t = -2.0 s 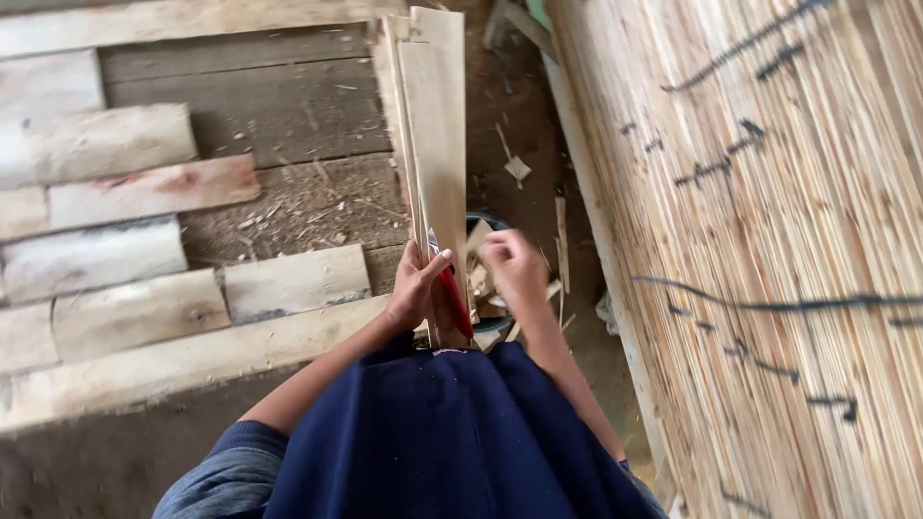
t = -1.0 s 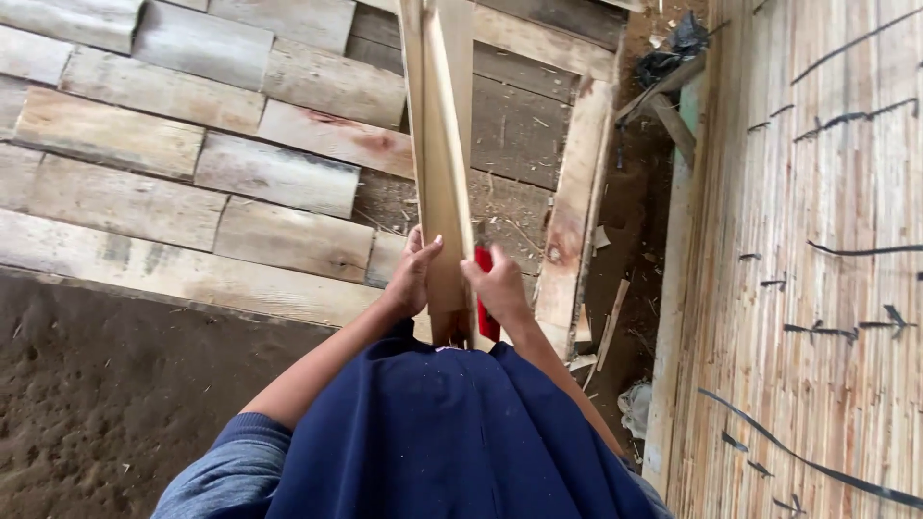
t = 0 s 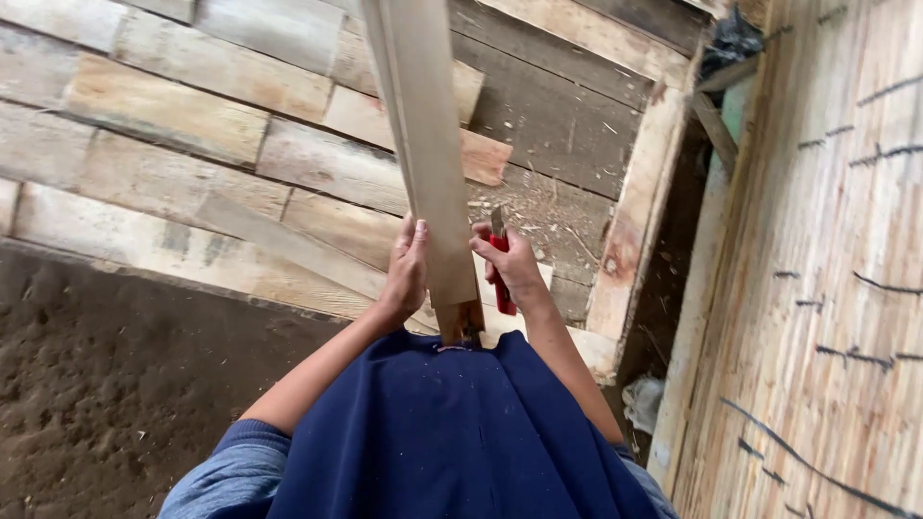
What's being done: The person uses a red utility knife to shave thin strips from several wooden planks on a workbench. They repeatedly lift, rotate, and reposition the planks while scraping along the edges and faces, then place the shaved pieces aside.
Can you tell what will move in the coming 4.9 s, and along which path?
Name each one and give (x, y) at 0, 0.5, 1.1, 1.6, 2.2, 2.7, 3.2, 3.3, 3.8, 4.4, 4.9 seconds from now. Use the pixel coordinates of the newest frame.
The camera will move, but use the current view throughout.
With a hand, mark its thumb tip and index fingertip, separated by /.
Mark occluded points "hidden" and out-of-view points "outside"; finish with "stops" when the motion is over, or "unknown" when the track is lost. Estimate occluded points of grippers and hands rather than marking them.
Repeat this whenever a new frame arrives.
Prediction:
red utility knife: (500, 262) (581, 269) (564, 257) (502, 271) (658, 280) (649, 268) (653, 231) (653, 228) (652, 221) (651, 219) (662, 228)
pale wood strip: (430, 137) (575, 157) (515, 170) (379, 219) stops
stained wood strip: (411, 151) (478, 166) (388, 188) (407, 195) (540, 209) (607, 234) (631, 210) (631, 208) (625, 201) (625, 199) (615, 204)
left hand: (424, 221)/(426, 198) (465, 228)/(468, 212) (409, 247)/(390, 222) (406, 230)/(433, 204) (525, 212)/(529, 204) (573, 249)/(568, 244) (577, 225)/(571, 194) (576, 222)/(570, 189) (571, 219)/(566, 186) (571, 219)/(567, 187) (582, 221)/(567, 188)
right hand: (470, 239)/(478, 230) (567, 243)/(579, 236) (545, 247)/(548, 232) (473, 261)/(475, 252) (630, 286)/(635, 272) (615, 271)/(634, 221) (630, 238)/(634, 193) (626, 236)/(632, 192) (626, 230)/(629, 187) (627, 227)/(629, 183) (654, 220)/(659, 210)

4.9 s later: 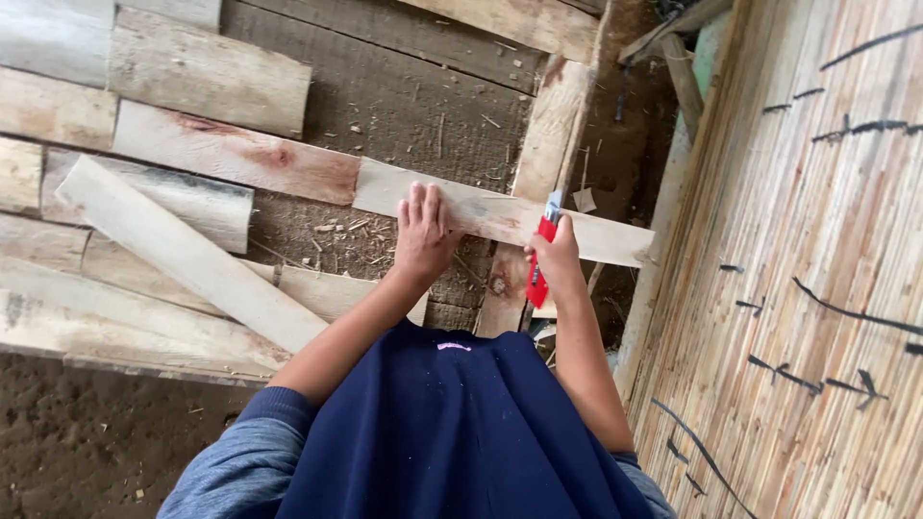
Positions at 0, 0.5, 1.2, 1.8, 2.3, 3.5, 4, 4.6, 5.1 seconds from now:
red utility knife: (544, 249) (523, 260) (508, 253) (509, 253) (509, 251) (505, 306) (508, 298) (507, 266) (514, 277)
left hand: (464, 236)/(445, 198) (463, 238)/(490, 209) stops
right hand: (534, 241)/(543, 226) (514, 238)/(518, 243) (494, 233)/(513, 227) (491, 234)/(509, 231) (503, 221)/(512, 217) (494, 255)/(505, 249) (498, 244)/(505, 241) (504, 218)/(510, 217) (505, 220)/(510, 223)

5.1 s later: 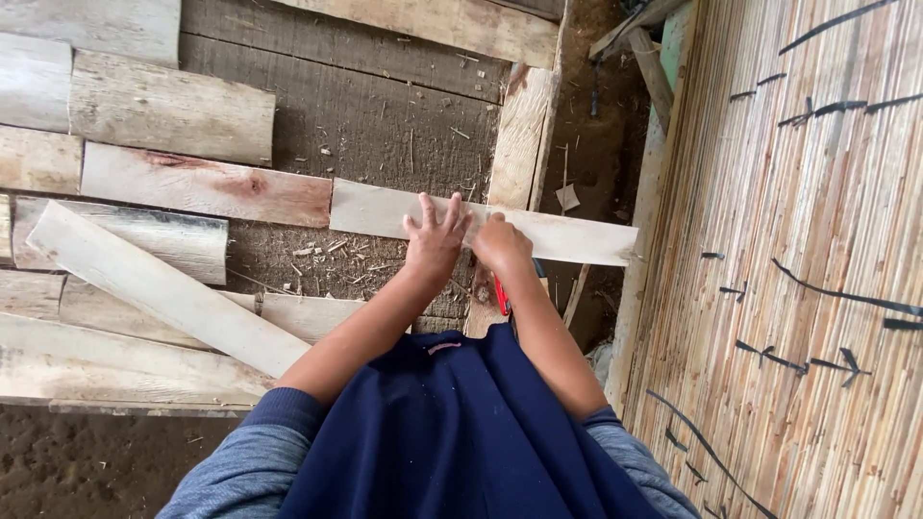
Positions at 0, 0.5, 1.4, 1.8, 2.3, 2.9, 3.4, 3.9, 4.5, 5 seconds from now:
red utility knife: (499, 285) (494, 318) (493, 281) (500, 285) (494, 312) (490, 335) (555, 295) (545, 292) (578, 294) (571, 301)
stained wood strip: (482, 223) (482, 225) (483, 224) (484, 225) (484, 226) (482, 225) (486, 224) (408, 214) stops
short wood offcut with a jagged end: hidden hidden hidden hidden hidden hidden hidden (568, 243) (592, 245) (570, 251)
left hand: (446, 249)/(465, 219) (453, 248)/(466, 220) (440, 251)/(466, 219) (444, 250)/(464, 221) (440, 254)/(465, 221) (443, 252)/(465, 219) (448, 248)/(473, 217) (454, 249)/(471, 221) (450, 249)/(471, 219) (466, 243)/(466, 218)
right hand: (485, 231)/(491, 232) (483, 265)/(489, 257) (487, 227)/(493, 225) (482, 230)/(491, 232) (486, 260)/(487, 260) (482, 268)/(495, 256) (566, 258)/(574, 263) (544, 261)/(550, 272) (600, 264)/(605, 270) (583, 268)/(594, 264)

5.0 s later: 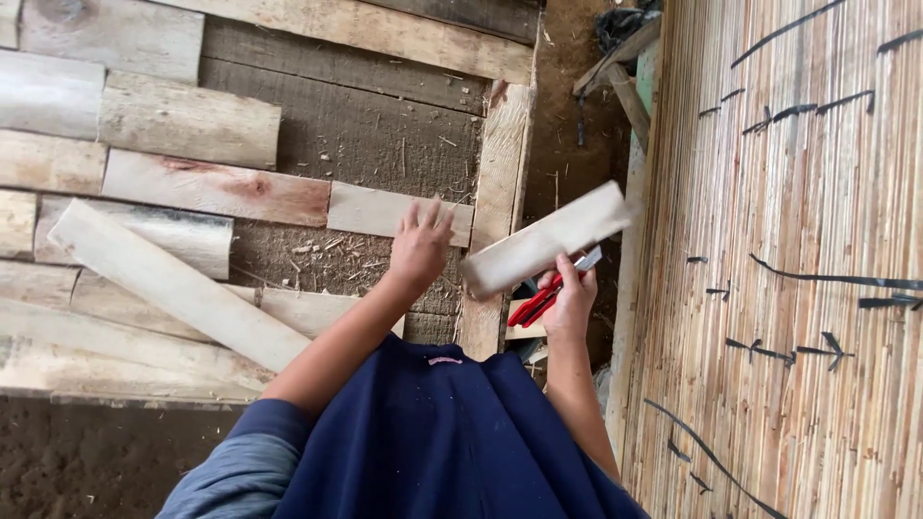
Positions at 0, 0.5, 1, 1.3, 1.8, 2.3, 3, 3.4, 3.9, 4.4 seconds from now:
red utility knife: (552, 288) (443, 314) (301, 331) (292, 317) (276, 358) (283, 359) (292, 360) (355, 349) (467, 381) (555, 376)
narrow wood strip with a pointed end: (123, 343) (123, 343) (123, 343) (123, 343) (123, 343) (146, 321) (181, 288) (262, 257) (272, 249) (272, 249)
pale wood strip: (183, 288) (183, 288) (183, 288) (183, 288) (132, 304) (122, 324) (152, 296) (233, 273) (368, 266) (471, 286)
short wood offcut with a jagged end: (548, 241) (391, 265) (259, 330) (256, 329) (214, 357) (215, 369) (234, 364) (290, 355) (414, 348) (509, 364)
left hand: (450, 236)/(451, 214) (385, 291)/(390, 284) (238, 362)/(208, 357) (231, 361)/(209, 351) (201, 361)/(193, 342) (197, 377)/(192, 367) (217, 370)/(210, 360) (273, 357)/(266, 343) (399, 339)/(393, 325) (508, 354)/(492, 336)
right hand: (561, 255)/(572, 253) (401, 300)/(413, 262) (262, 362)/(281, 322) (275, 348)/(291, 318) (232, 376)/(236, 356) (249, 383)/(252, 349) (250, 365)/(266, 345) (321, 332)/(338, 309) (435, 355)/(441, 343) (529, 368)/(530, 334)

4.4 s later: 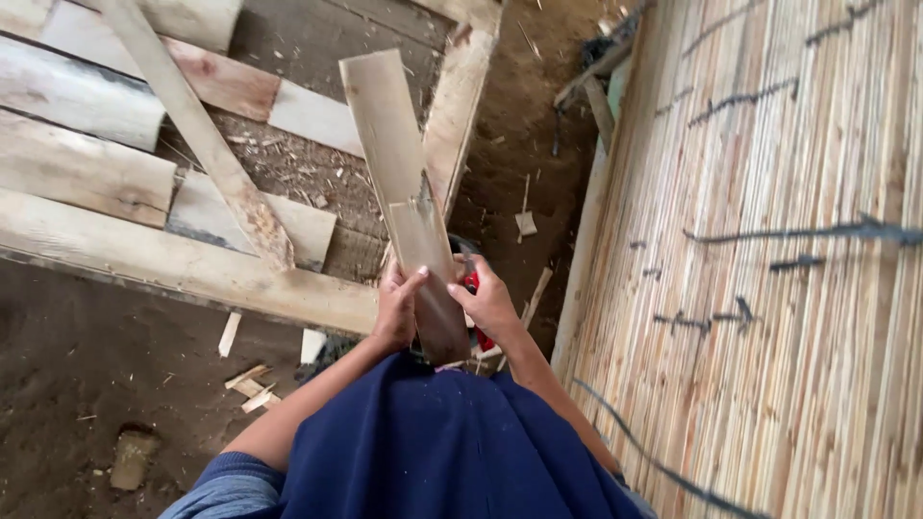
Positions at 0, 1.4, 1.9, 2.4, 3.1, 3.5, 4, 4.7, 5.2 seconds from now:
red utility knife: (475, 300) (364, 106) (479, 12) outside outside outside outside outside outside
pale wood strip: (404, 199) (267, 72) outside outside outside outside outside stops
short wood offcut with a jagged end: (430, 281) (350, 151) (443, 52) outside outside outside outside stops
left hand: (429, 267)/(417, 251) (334, 131)/(333, 129) (448, 32)/(432, 21) outside outside outside outside outside outside
right hand: (448, 286)/(456, 257) (352, 124)/(343, 98) (470, 29)/(457, 8) outside outside outside outside outside outside

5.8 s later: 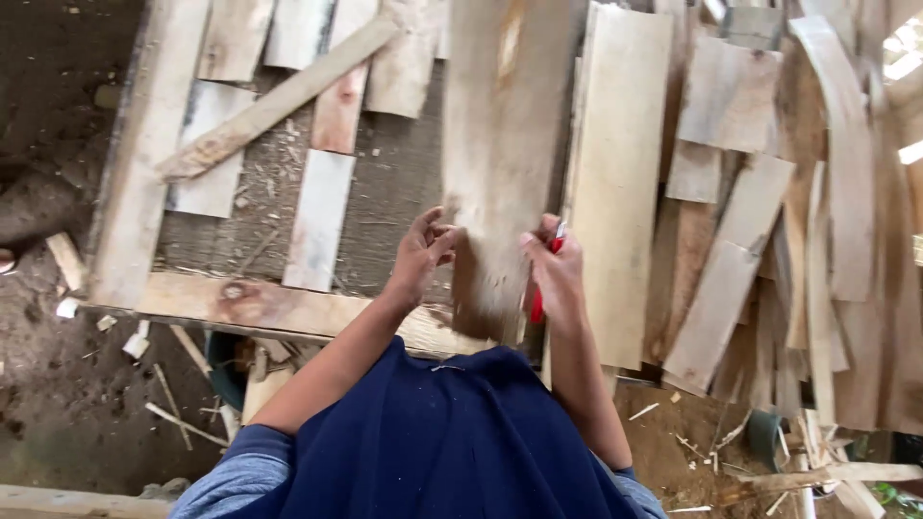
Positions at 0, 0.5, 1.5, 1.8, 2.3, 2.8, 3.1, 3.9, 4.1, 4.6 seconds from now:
red utility knife: (547, 271) (452, 261) (629, 296) (643, 291) (746, 325) (587, 293) (506, 289) (323, 271) (312, 254) (286, 213)
wide wood plank with a knot: (500, 144) (403, 136) (547, 202) (546, 199) (535, 202) (480, 221) (372, 225) (203, 225) (186, 201) (161, 160)
wide smooth yellowish wood plank: (617, 187) (617, 187) (617, 187) (613, 183) (715, 194) (483, 188) (377, 186) (230, 183) (215, 163) (190, 123)
left hand: (454, 231)/(441, 211) (344, 191)/(351, 181) (525, 253)/(518, 245) (524, 255)/(519, 246) (521, 256)/(516, 248) (492, 264)/(475, 258) (385, 251)/(368, 243) (221, 274)/(215, 262) (198, 260)/(195, 247) (185, 238)/(176, 224)
right hand: (524, 236)/(531, 227) (428, 233)/(441, 223) (602, 302)/(651, 293) (619, 303)/(643, 302) (719, 288)/(745, 281) (556, 272)/(564, 262) (478, 260)/(486, 245) (284, 262)/(304, 246) (267, 245)/(289, 229) (245, 215)/(268, 204)

